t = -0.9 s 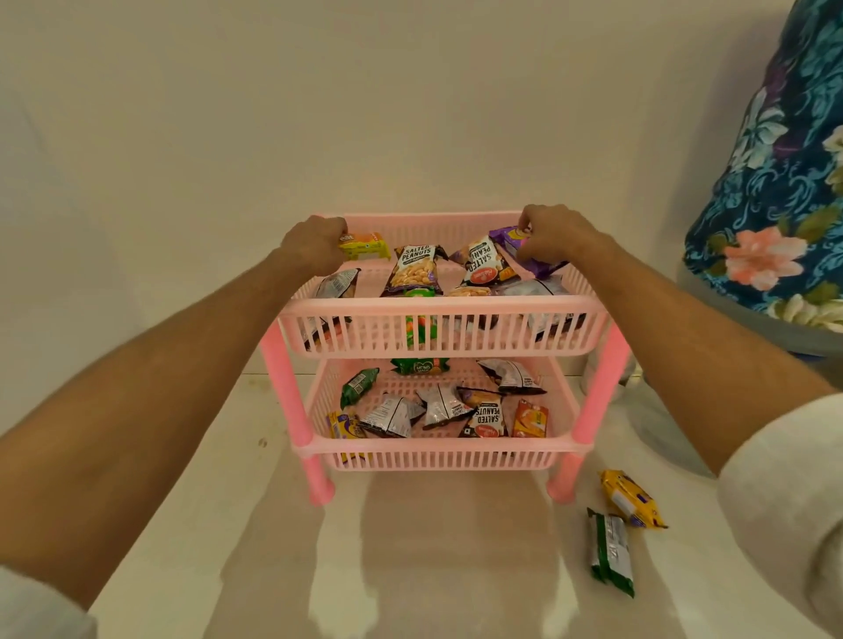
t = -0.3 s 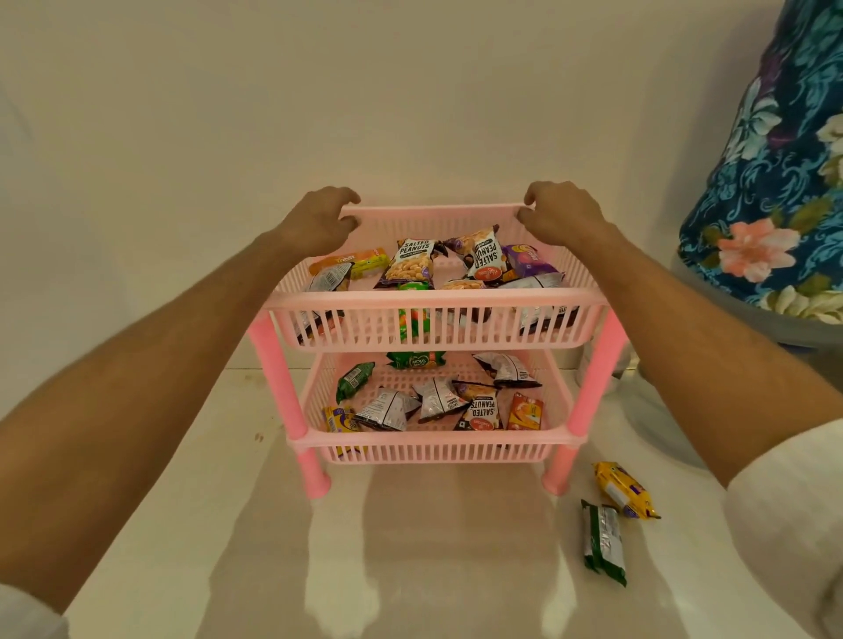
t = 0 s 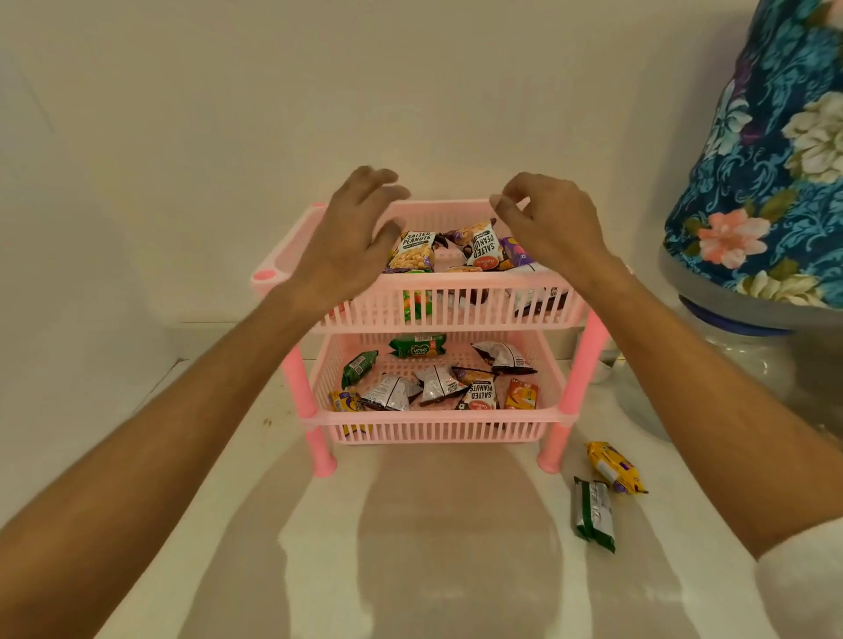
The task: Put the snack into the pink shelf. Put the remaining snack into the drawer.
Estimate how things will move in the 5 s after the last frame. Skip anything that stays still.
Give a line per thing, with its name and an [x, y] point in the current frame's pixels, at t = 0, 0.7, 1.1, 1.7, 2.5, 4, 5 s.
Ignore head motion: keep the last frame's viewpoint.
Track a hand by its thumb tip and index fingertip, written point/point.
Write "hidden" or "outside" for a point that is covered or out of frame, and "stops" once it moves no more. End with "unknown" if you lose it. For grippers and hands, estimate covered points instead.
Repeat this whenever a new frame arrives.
left hand: [396, 220]/[402, 196] [482, 490]/[490, 457] outside/[515, 604] outside outside outside [625, 533]/[581, 494]
right hand: [498, 188]/[508, 193] [533, 477]/[532, 440] outside outside outside outside [635, 481]/[652, 474]

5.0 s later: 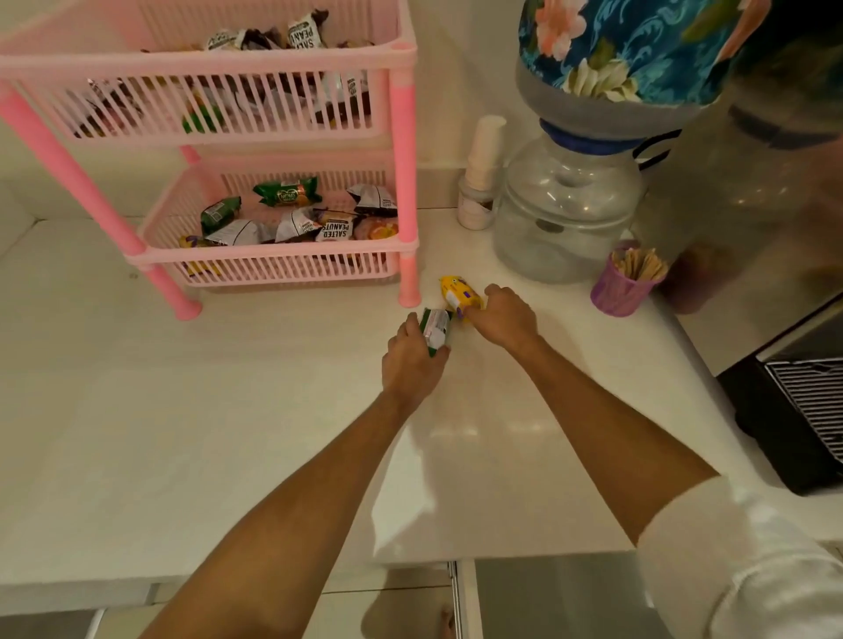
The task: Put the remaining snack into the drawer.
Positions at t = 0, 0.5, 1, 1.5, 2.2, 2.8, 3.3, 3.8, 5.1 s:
green and white snack packet: [435, 329] [437, 329] [461, 405] [513, 542] [557, 599] [517, 582] [506, 589] [522, 594] hidden
yellow biscuit packet: [461, 295] [461, 298] [512, 389] [565, 577] [601, 615] [574, 608] [558, 619] [556, 628] hidden
white drawer: [566, 606] [566, 606] [566, 606] [566, 606] [566, 606] [566, 606] [566, 606] [566, 606] [643, 595]
left hand: [443, 346]/[414, 318] [437, 342]/[423, 328] [464, 427]/[450, 400] [518, 588]/[508, 531] outside/[547, 583] [530, 595]/[518, 583] [512, 601]/[497, 577] [544, 599]/[539, 560] [543, 618]/[521, 517]
right hand: [461, 304]/[487, 301] [460, 307]/[477, 309] [510, 405]/[511, 394] [574, 618]/[572, 601] [597, 636]/outside [572, 628]/[590, 623] [557, 638]/[572, 626] [564, 604]/[566, 584] outside/[561, 618]

